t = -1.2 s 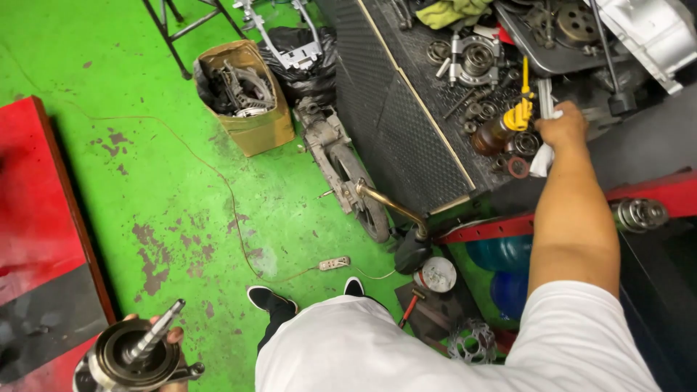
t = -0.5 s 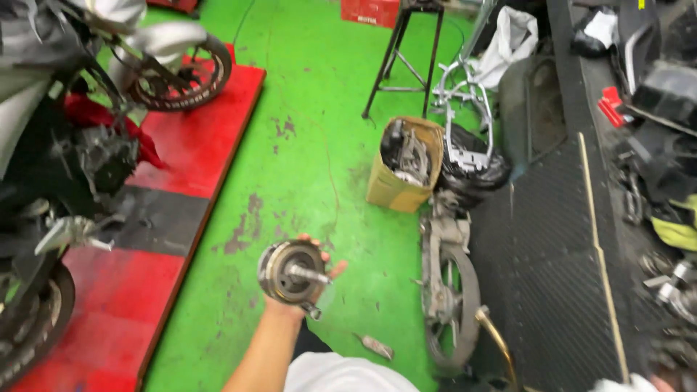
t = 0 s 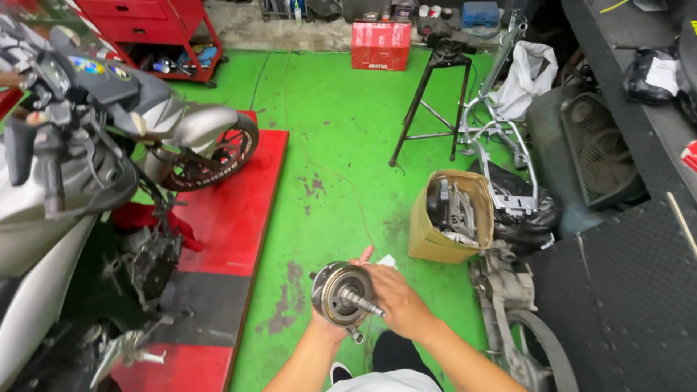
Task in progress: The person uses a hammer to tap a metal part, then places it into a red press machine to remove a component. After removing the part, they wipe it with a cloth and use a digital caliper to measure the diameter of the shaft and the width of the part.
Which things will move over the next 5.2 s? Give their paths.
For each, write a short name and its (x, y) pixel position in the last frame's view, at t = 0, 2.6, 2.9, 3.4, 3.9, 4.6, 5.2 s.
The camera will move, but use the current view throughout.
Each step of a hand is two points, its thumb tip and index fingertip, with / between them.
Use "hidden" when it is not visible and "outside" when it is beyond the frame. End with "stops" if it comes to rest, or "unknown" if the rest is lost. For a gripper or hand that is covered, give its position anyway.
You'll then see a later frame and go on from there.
steel crankshaft: (343, 294) hidden outside outside outside outside outside
white wiping cloth: (387, 262) hidden outside outside outside outside outside
right hand: (372, 290)/(358, 270) outside unknown

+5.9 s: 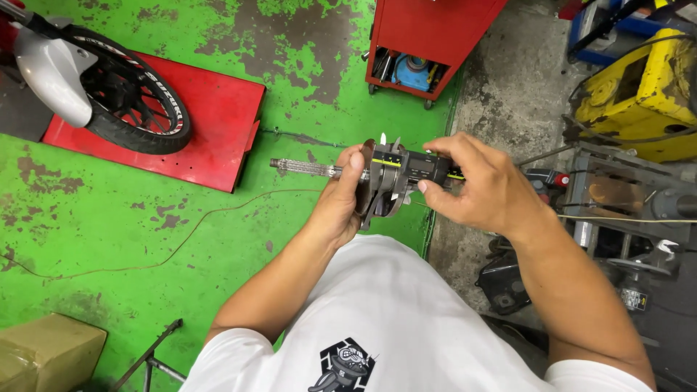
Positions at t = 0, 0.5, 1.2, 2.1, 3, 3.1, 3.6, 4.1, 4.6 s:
steel crankshaft: (377, 183) (373, 188) (373, 203) (373, 206) (371, 208) (372, 209) (372, 208) (373, 207) (378, 210)
black digital caliper: (423, 168) (405, 169) (394, 178) (393, 186) (394, 190) (394, 190) (393, 192) (394, 191) (403, 195)
left hand: (360, 153)/(371, 149) (359, 163)/(369, 154) (358, 174)/(369, 163) (360, 184)/(368, 168) (363, 184)/(372, 167) (362, 184)/(372, 169) (360, 182)/(373, 167) (358, 186)/(372, 175) (364, 188)/(376, 172)
right hand: (425, 183)/(428, 147) (413, 185)/(415, 150) (394, 188)/(403, 160) (391, 192)/(403, 170) (390, 196)/(407, 174) (389, 196)/(409, 175) (397, 206)/(400, 174) (405, 211)/(398, 196) (419, 208)/(400, 202)

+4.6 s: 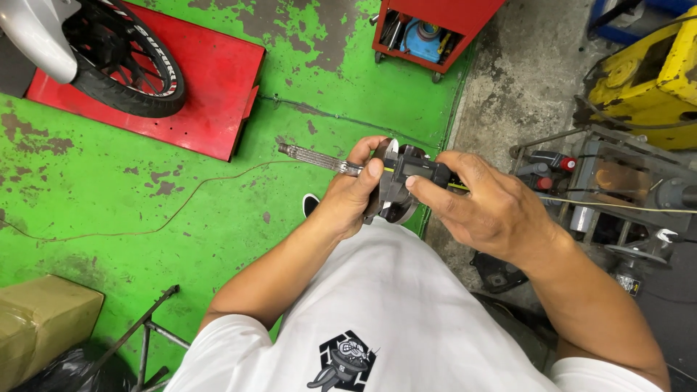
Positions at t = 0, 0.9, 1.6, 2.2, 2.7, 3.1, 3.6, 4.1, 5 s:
white wiping cloth: hidden (416, 181) hidden hidden hidden (429, 172) stops
black digital caliper: (419, 173) (471, 148) (434, 163) (422, 175) (420, 192) stops
left hand: (376, 164)/(387, 146) (355, 159)/(375, 149) (360, 155)/(377, 146) (375, 166)/(393, 145) (379, 175)/(395, 148) (373, 164)/(391, 139) (372, 160)/(390, 139) (374, 164)/(391, 139) (378, 169)/(391, 142)
right hand: (435, 188)/(417, 180) (500, 152)/(473, 142) (445, 184)/(443, 155) (430, 197)/(420, 182) (428, 213)/(412, 204) (431, 215)/(408, 206) (431, 209)/(409, 203) (431, 205)/(409, 200) (436, 205)/(414, 208)

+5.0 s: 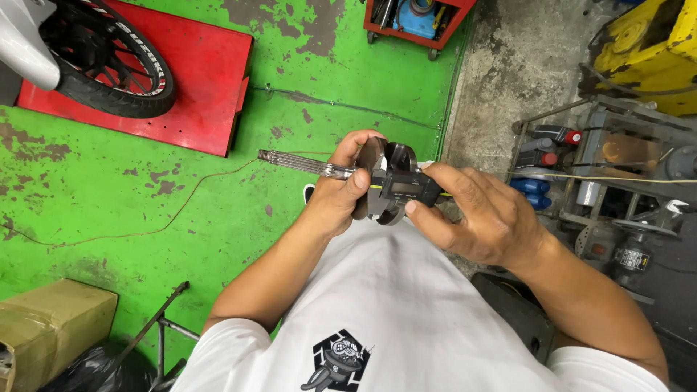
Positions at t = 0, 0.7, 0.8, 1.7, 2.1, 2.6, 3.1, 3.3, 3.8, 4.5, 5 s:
steel crankshaft: (378, 174) (379, 174) (379, 174) (379, 176) (380, 176) (381, 174) (370, 175) (349, 177) (333, 177) (355, 172) (363, 180)
white wiping cloth: (424, 166) hidden hidden hidden hidden hidden (401, 166) (385, 166) (369, 167) (387, 161) hidden
black digital caliper: (408, 187) (408, 186) (407, 186) (409, 188) (410, 187) (413, 186) (441, 173) (449, 157) (458, 151) (430, 167) (399, 180)
left hand: (366, 168)/(381, 136) (364, 167)/(380, 137) (364, 167)/(380, 137) (364, 166)/(379, 137) (367, 167)/(381, 138) (368, 164)/(381, 137) (351, 158)/(365, 134) (326, 157)/(345, 140) (308, 158)/(328, 144) (346, 157)/(343, 137) (366, 172)/(362, 145)
right hand: (428, 205)/(404, 209) (429, 205)/(399, 203) (428, 205)/(397, 204) (424, 207)/(395, 206) (424, 208)/(397, 205) (424, 206)/(399, 203) (434, 194)/(434, 157) (444, 172)/(434, 158) (451, 162)/(445, 159) (422, 176)/(414, 169) (393, 187)/(385, 178)

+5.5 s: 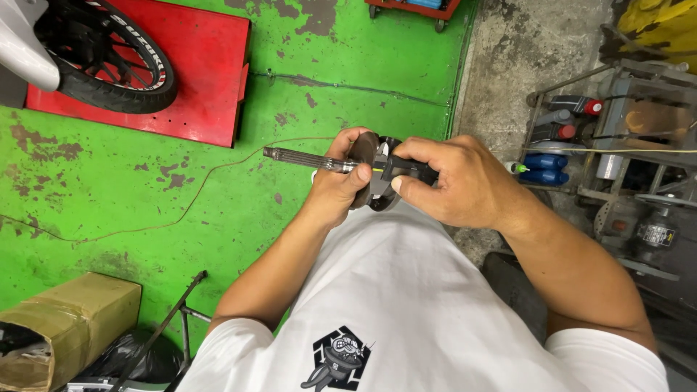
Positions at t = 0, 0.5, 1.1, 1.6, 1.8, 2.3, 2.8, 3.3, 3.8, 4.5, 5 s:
right hand: (405, 178)/(395, 168) (427, 168)/(393, 164) (424, 167)/(388, 163) (421, 167)/(385, 163) (419, 165)/(384, 163) (419, 163)/(385, 161) (419, 163)/(383, 160) (420, 165)/(383, 160) (420, 167)/(383, 162) (416, 176)/(381, 166) (407, 179)/(386, 169)

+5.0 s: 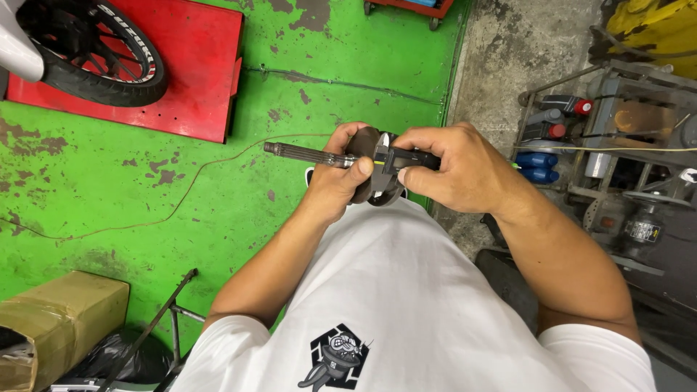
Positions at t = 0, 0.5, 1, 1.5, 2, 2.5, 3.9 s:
steel crankshaft: (371, 166) (371, 165) (372, 166) (372, 165) (373, 166) (375, 166) (338, 152)
black digital caliper: (407, 161) (408, 162) (409, 161) (410, 159) (410, 161) (412, 161) (463, 99)
left hand: (373, 156)/(372, 126) (373, 156)/(372, 128) (377, 158)/(373, 126) (376, 156)/(373, 125) (377, 158)/(373, 126) (381, 156)/(377, 124) (312, 129)/(327, 122)
right hand: (409, 171)/(388, 161) (409, 174)/(391, 164) (406, 173)/(390, 164) (409, 173)/(388, 160) (410, 173)/(391, 161) (412, 173)/(391, 162) (466, 126)/(455, 84)

